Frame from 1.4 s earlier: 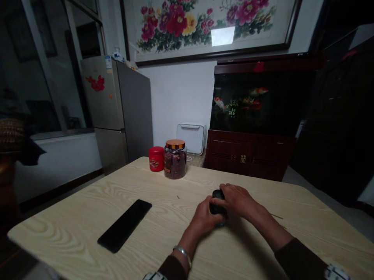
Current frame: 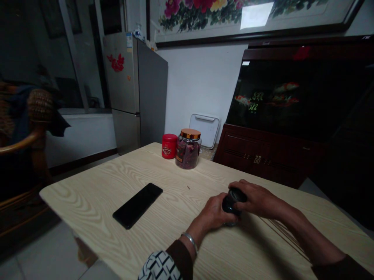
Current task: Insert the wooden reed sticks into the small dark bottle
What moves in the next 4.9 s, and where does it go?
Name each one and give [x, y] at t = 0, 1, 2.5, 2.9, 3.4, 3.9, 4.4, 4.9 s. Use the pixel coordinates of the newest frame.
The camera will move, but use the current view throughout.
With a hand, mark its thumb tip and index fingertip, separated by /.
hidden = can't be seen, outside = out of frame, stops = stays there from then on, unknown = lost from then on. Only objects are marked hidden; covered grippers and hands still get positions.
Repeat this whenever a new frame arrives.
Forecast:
round dark bottle cap: [237, 196] [245, 187] [224, 249] stops
wooden reed stick: hidden hidden hidden [280, 167] [269, 166] [251, 171] [258, 173] [258, 173]
right hand: [237, 203]/[230, 191] [249, 199]/[241, 180] [270, 208]/[268, 211] [274, 176]/[273, 173] [255, 178]/[256, 176] [243, 190]/[241, 192] [265, 210]/[264, 212] [266, 196]/[268, 199]

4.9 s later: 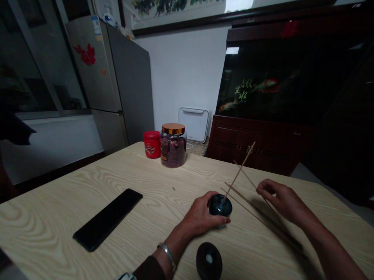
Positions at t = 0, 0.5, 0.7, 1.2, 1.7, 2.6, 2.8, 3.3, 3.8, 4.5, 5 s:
wooden reed stick: [259, 192] [268, 165] [260, 165] [238, 175] [241, 176] [241, 176] [241, 176] hidden hidden hidden hidden
wooden reed stick: hidden hidden hidden hidden hidden [283, 170] [280, 167] [244, 174] hidden hidden hidden
right hand: [257, 190]/[259, 194] [262, 170]/[266, 167] [251, 173]/[255, 170] [231, 186]/[232, 187] [259, 206]/[258, 208] [282, 171]/[281, 168] [275, 170]/[277, 169] [234, 184]/[237, 186] [257, 200]/[259, 204] [256, 205]/[254, 206] [265, 172]/[265, 169]

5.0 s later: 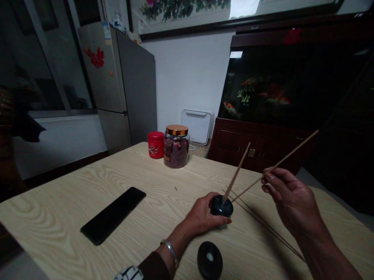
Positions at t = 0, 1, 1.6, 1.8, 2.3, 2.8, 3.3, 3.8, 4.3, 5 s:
wooden reed stick: [275, 166] [243, 175] [243, 175] [243, 175] [243, 175] hidden hidden hidden hidden hidden
wooden reed stick: hidden hidden hidden [257, 189] [269, 166] [241, 174] hidden hidden hidden hidden
wooden reed stick: hidden hidden hidden [259, 222] [259, 222] [258, 220] [257, 218] [254, 200] [272, 167] [234, 170]
right hand: [266, 174]/[266, 171] [255, 203]/[256, 208] [257, 208]/[256, 210] [258, 191]/[256, 190] [253, 175]/[255, 174] [231, 190]/[231, 193] [262, 215]/[260, 219] [255, 201]/[255, 202] [259, 176]/[260, 174] [228, 197]/[232, 202]

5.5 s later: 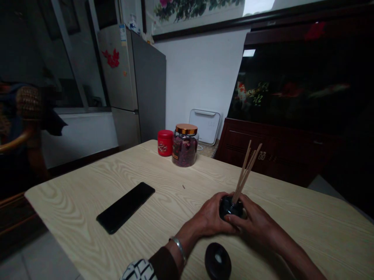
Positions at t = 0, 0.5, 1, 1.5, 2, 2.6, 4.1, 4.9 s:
small dark glass bottle: [231, 211] [230, 187] [239, 197] [239, 197] [239, 197] [230, 190] [228, 211] [225, 211]
round dark bottle cap: [218, 261] [218, 261] [218, 261] [218, 261] [218, 261] [218, 261] [223, 256] [232, 196]
left hand: [238, 235]/[231, 195] [223, 208]/[217, 184] [242, 213]/[240, 172] [247, 221]/[221, 128] [230, 197]/[230, 148] [227, 208]/[220, 182] [234, 228]/[230, 201] [237, 229]/[232, 200]
right hand: [230, 214]/[228, 198] [229, 187]/[233, 177] [289, 199]/[271, 169] unknown

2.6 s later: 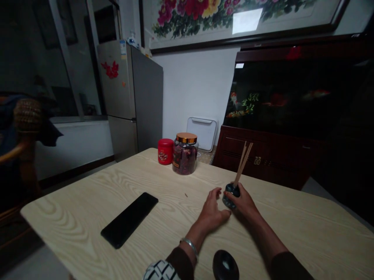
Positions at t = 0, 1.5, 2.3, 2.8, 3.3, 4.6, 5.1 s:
small dark glass bottle: [231, 196] [231, 217] [229, 217] [230, 217] [229, 217] [235, 224] [267, 255]
round dark bottle cap: [226, 266] [230, 261] [234, 202] [233, 202] [232, 202] [240, 208] [240, 208]
left hand: [230, 214]/[221, 189] [238, 233]/[232, 207] [241, 234]/[234, 205] [242, 233]/[233, 205] [241, 234]/[233, 205] [228, 238]/[232, 210] [238, 161]/[225, 187]
right hand: [225, 191]/[229, 184] [234, 279]/[218, 245] [235, 205]/[237, 191] [241, 201]/[244, 181] [242, 203]/[243, 185] [254, 216]/[247, 215] outside/[345, 207]

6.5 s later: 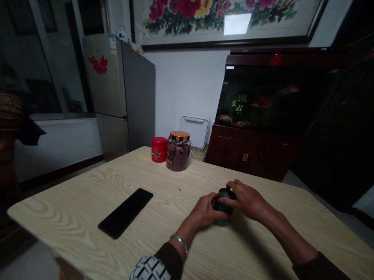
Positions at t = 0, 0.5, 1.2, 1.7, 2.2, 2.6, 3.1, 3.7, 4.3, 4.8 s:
round dark bottle cap: [226, 196] [226, 196] [226, 196] [227, 198] [227, 194] [230, 186] [225, 238] [221, 241] stops
right hand: [221, 197]/[227, 192] [223, 201]/[224, 188] [224, 205]/[220, 180] [231, 208]/[216, 186] [232, 206]/[221, 192] [237, 197]/[227, 180] [228, 251]/[225, 230] [263, 210]/[260, 211] [259, 212]/[258, 216] [263, 194]/[264, 193]

